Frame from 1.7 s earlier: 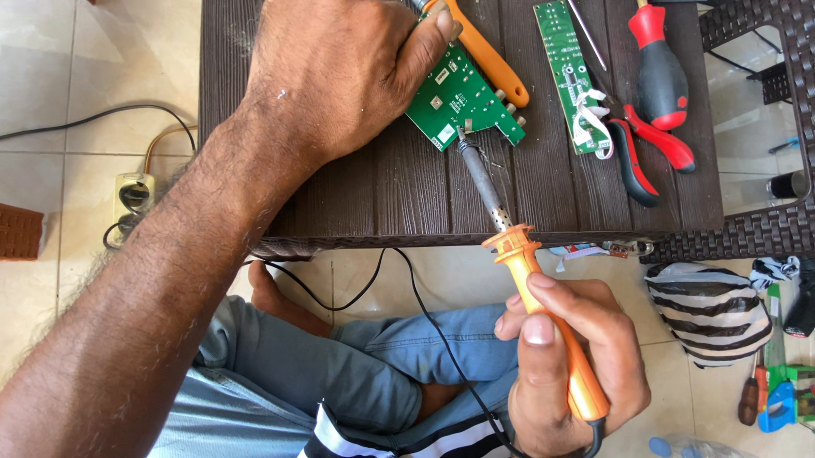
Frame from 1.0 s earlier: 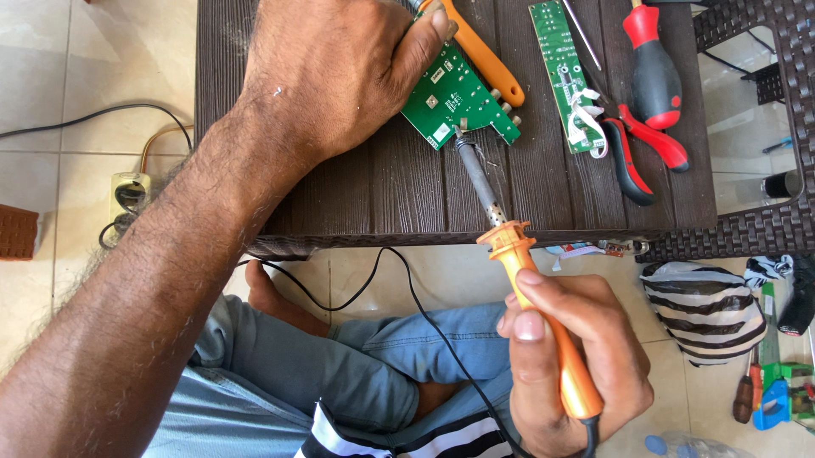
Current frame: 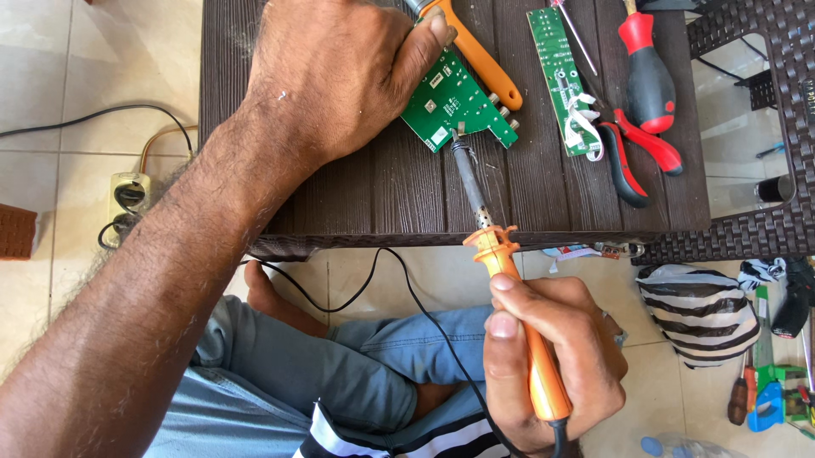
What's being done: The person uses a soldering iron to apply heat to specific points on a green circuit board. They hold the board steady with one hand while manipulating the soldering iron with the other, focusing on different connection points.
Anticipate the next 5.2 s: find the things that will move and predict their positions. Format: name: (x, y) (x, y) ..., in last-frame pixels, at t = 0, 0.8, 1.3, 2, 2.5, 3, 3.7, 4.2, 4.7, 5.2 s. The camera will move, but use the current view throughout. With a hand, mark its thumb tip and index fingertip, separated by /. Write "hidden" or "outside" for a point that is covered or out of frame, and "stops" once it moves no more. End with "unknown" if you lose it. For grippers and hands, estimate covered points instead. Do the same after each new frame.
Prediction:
orange-handled soldering iron: (495, 253) (549, 240) (658, 166) (612, 63) (600, 64) (601, 65) (599, 63) (594, 62) (590, 59) (586, 58)
right hand: (504, 319)/(506, 287) (581, 299)/(591, 269) (802, 177)/(728, 156) outside/(671, 30) outside/(663, 30) outside/(658, 32) (697, 4)/(655, 31) (677, 4)/(657, 32) (684, 7)/(677, 20) (685, 7)/(686, 17)

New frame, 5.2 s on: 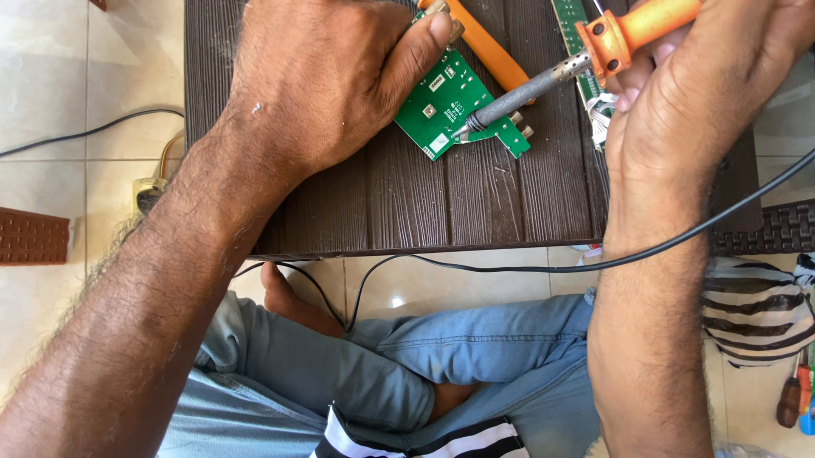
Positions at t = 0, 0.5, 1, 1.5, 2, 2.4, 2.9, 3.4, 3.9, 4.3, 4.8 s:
orange-handled soldering iron: (611, 41) (607, 41) (620, 51) (618, 53) (618, 52) (616, 58) (615, 65) (592, 178) (522, 269) stops
left hand: (445, 25)/(362, 68) (443, 24)/(358, 60) (440, 25)/(355, 64) (443, 24)/(357, 65) (446, 24)/(361, 60) (445, 23)/(362, 57) (444, 22)/(364, 44) (445, 22)/(363, 50) (449, 21)/(364, 68) stops
right hand: outside outside/(730, 1) outside/(729, 27) outside/(719, 29) outside/(713, 41) outside/(728, 33) outside/(728, 54) (707, 198)/(706, 190) (536, 328)/(542, 302) stops

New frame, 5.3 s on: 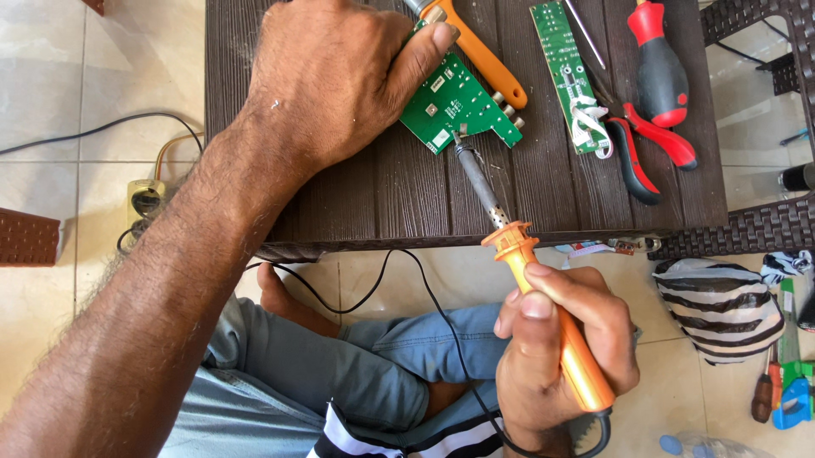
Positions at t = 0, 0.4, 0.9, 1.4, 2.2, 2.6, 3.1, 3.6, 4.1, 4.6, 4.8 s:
orange-handled soldering iron: (513, 247) (528, 238) (492, 252) (587, 261) (554, 250) (557, 244) (563, 240) (563, 234) (569, 230) stops
wide green circuit board with metal jacks: (442, 97) (441, 97) (442, 96) (457, 107) (453, 124) (453, 123) (453, 124) (451, 124) (450, 130) stops
left hand: (447, 34)/(370, 74) (444, 37)/(366, 73) (446, 37)/(365, 75) (474, 76)/(431, 57) (482, 120)/(473, 92) (479, 120)/(467, 93) (478, 121)/(477, 96) (481, 109)/(429, 107) (474, 105)/(424, 118) (468, 107)/(440, 120) (469, 106)/(436, 121)
right hand: (537, 299)/(542, 278) (564, 283)/(560, 266) (503, 302)/(507, 284) (627, 314)/(617, 287) (606, 302)/(598, 276) (613, 289)/(605, 269) (629, 277)/(615, 262) (643, 267)/(629, 252) (657, 259)/(639, 249) (659, 246)/(637, 244) (661, 243)/(638, 243)

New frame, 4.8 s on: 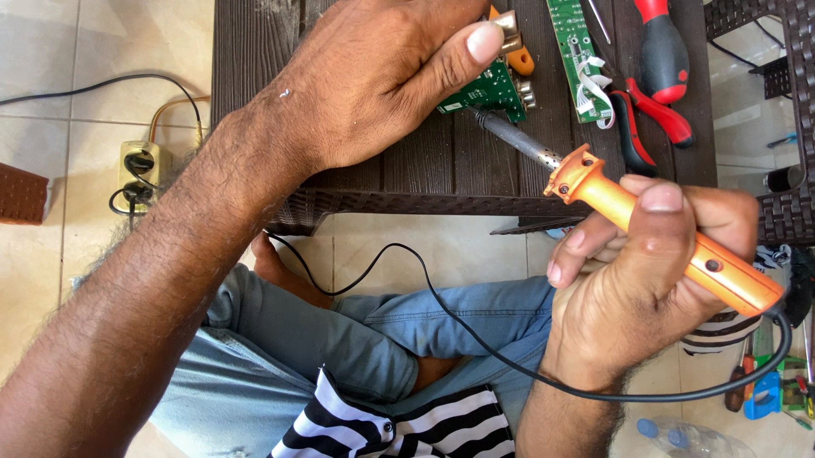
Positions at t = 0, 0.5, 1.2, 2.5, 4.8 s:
orange-handled soldering iron: (579, 177) (562, 198) (568, 189) (574, 180) (570, 193)
right hand: (667, 188)/(642, 196) (634, 230)/(622, 224) (644, 218)/(633, 211) (655, 205)/(641, 202) (637, 233)/(625, 216)

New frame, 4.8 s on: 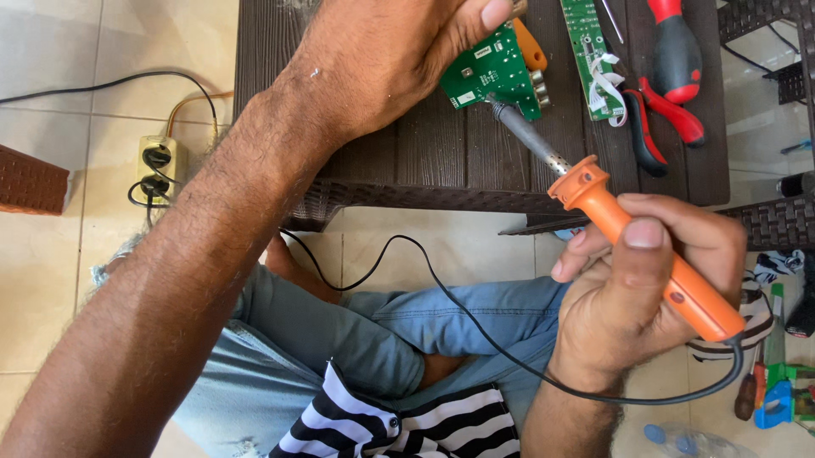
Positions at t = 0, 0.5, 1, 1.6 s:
orange-handled soldering iron: (583, 187) (572, 184) (565, 186) (534, 206)
right hand: (650, 225)/(638, 211) (630, 221)/(625, 208) (622, 223)/(617, 212) (558, 248)/(565, 237)

